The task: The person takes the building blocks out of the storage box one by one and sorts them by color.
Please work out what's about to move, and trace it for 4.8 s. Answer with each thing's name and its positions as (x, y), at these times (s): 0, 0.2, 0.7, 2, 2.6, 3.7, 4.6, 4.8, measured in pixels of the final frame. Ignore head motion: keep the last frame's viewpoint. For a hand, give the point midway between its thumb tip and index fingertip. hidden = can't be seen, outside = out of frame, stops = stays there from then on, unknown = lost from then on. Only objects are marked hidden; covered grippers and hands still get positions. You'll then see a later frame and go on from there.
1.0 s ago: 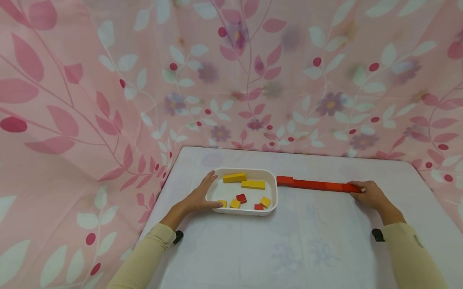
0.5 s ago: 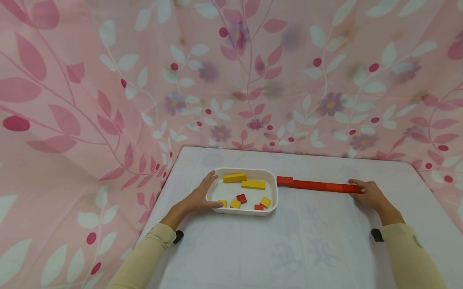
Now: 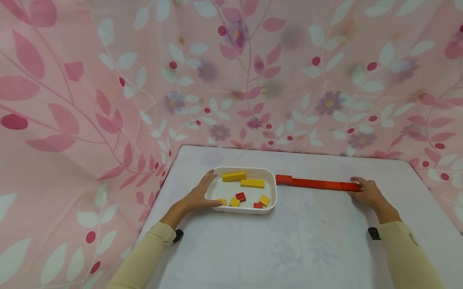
right hand: (351, 188) (352, 188) (358, 189) (303, 174) (270, 176) (241, 187) (236, 198) (234, 200)

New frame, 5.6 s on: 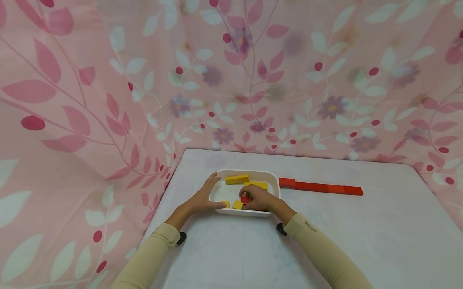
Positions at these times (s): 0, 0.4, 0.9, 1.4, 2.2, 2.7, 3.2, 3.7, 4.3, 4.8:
small red cube: (245, 200) (245, 200) (245, 199) (245, 197) (244, 195) (245, 190) (260, 182) (287, 181) (348, 181) (370, 187)
right hand: (239, 204) (239, 203) (240, 203) (239, 201) (238, 199) (239, 193) (254, 184) (283, 182) (344, 182) (365, 188)

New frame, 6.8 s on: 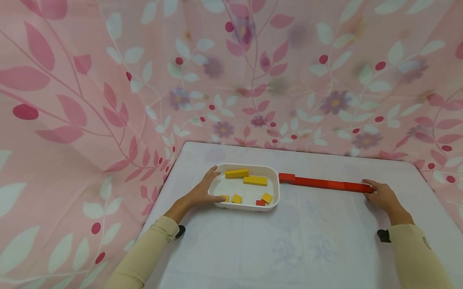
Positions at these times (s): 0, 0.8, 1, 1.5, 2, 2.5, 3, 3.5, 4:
right hand: (366, 190) (371, 190) (373, 190) (371, 184) (341, 176) (310, 175) (288, 180) (266, 188) (258, 191)

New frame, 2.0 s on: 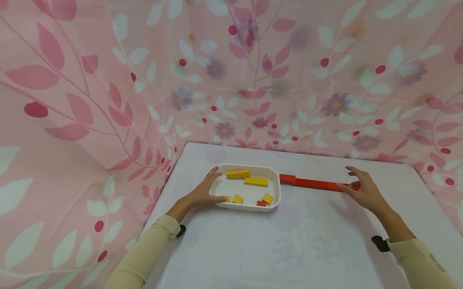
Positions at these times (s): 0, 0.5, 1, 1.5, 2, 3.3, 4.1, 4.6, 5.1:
small red cube: (261, 204) (261, 204) (261, 204) (261, 204) (261, 204) (261, 204) (259, 201) (255, 198) (255, 190)
right hand: (342, 177) (311, 176) (289, 181) (267, 189) (259, 192) (255, 204) (255, 204) (251, 201) (251, 193)

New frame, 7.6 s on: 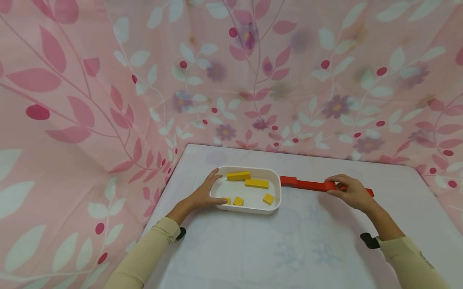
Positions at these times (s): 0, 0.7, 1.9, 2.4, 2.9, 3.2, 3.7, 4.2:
small red cube: (330, 185) (375, 188) (377, 193) stops
right hand: (326, 189) (372, 189) (377, 197) (378, 196) unknown

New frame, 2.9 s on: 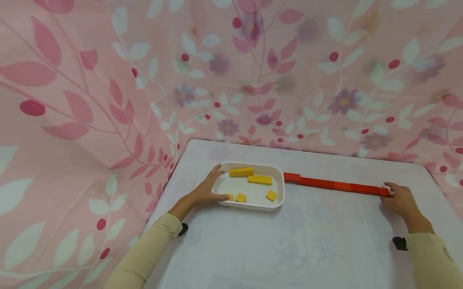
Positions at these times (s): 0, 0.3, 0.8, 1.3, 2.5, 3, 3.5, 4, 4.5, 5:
long yellow block: (241, 172) (241, 172) (241, 172) (241, 172) (241, 172) (241, 172) (239, 173) (240, 178) (241, 180) (238, 183)

